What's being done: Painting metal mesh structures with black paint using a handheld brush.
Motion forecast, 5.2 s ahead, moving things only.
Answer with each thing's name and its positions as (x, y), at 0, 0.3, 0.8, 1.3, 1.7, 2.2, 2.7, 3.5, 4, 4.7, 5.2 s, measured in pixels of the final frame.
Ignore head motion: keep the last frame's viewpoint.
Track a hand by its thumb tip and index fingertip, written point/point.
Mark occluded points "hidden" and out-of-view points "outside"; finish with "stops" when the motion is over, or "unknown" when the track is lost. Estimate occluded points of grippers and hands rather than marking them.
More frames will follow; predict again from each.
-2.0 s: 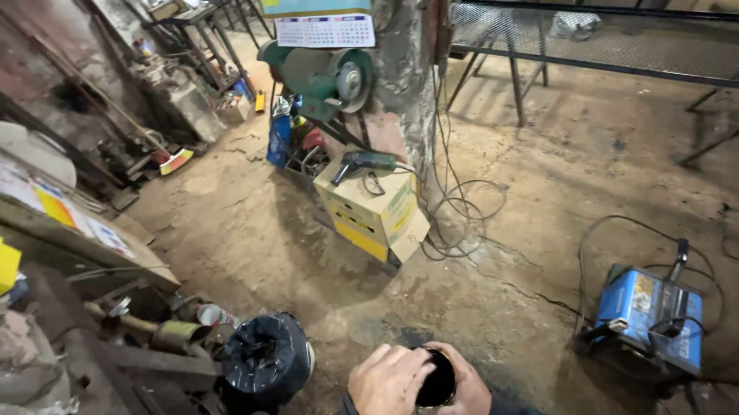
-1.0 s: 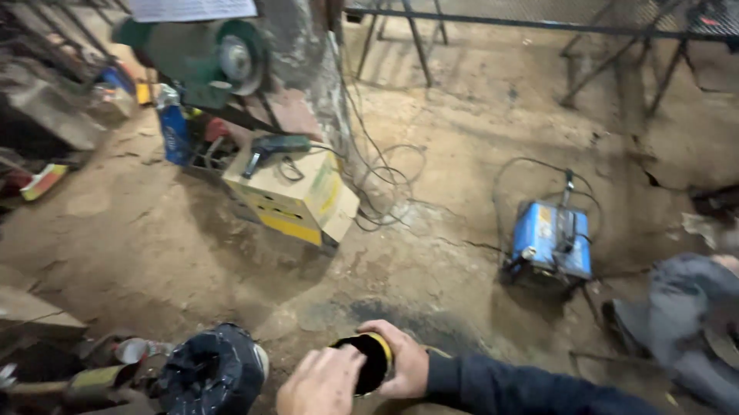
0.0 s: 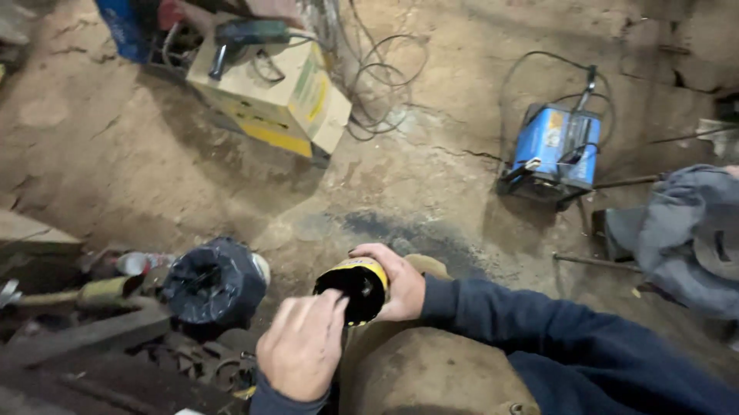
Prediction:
open yellow can of black paint: (353, 290) (356, 289) (352, 292) (362, 284) (357, 276) (322, 273) (309, 276) (308, 279) (307, 276) (284, 356) outside
long paint-coated stirring stick: hidden hidden hidden hidden (307, 315) (191, 349) (135, 354) (123, 360) (124, 357) outside outside
left hand: (348, 307)/(343, 297) (350, 305)/(345, 294) (350, 317)/(349, 299) (365, 303)/(361, 289) (303, 325)/(302, 313) outside outside outside outside outside outside
right hand: (361, 318)/(354, 253) (364, 319)/(357, 254) (367, 322)/(357, 258) (378, 312)/(368, 249) (368, 304)/(362, 244) (335, 310)/(324, 240) (322, 316)/(305, 250) (322, 318)/(303, 250) (320, 317)/(300, 250) (313, 363)/(260, 349) outside

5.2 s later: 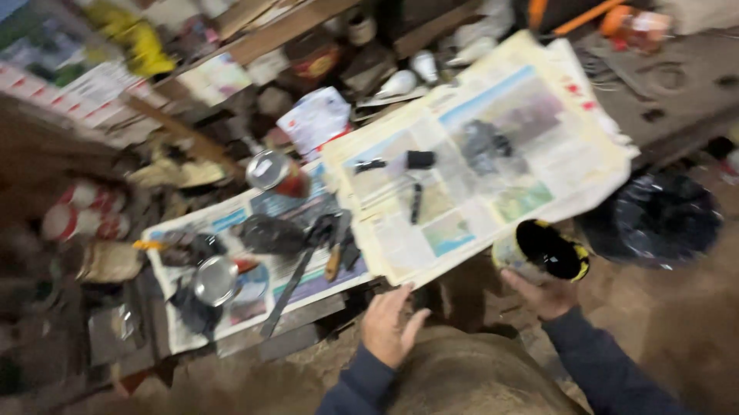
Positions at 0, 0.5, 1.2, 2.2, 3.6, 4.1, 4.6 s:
open yellow can of black paint: (542, 254) (474, 184) (462, 176) stops
dark paint-stained plastic bottle: (271, 235) (271, 235) (259, 231) (431, 212) (452, 195) (359, 236) (246, 214)
left hand: (425, 313)/(408, 283) (286, 248)/(227, 250) (290, 236)/(227, 219) (436, 246)/(412, 190) (457, 239)/(437, 187) (377, 280)/(359, 221) (283, 223)/(236, 215)
right hand: (508, 278)/(521, 252) (448, 203)/(467, 183) (454, 211)/(496, 175) (517, 216)/(501, 182) (494, 197)/(477, 167) (413, 244)/(414, 227) (401, 259)/(429, 253)

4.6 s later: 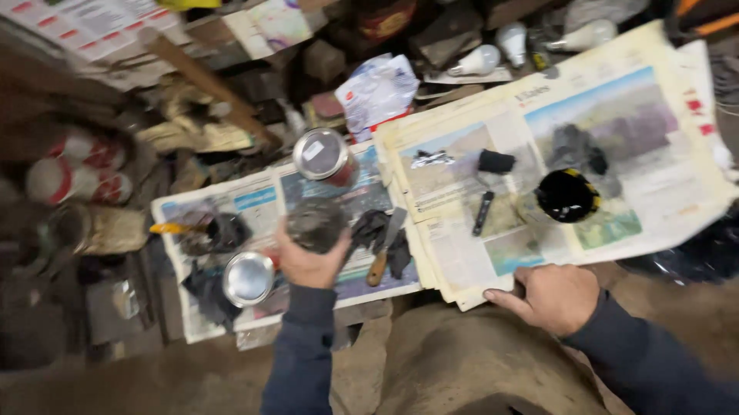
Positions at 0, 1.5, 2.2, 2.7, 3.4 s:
open yellow can of black paint: (562, 197) (648, 285) outside outside outside
dark paint-stained plastic bottle: (315, 226) (540, 236) hidden hidden hidden
left hand: (346, 231)/(288, 214) (698, 296)/(715, 283) outside outside outside
right hand: (494, 298)/(524, 293) (621, 293)/(668, 257) outside outside outside

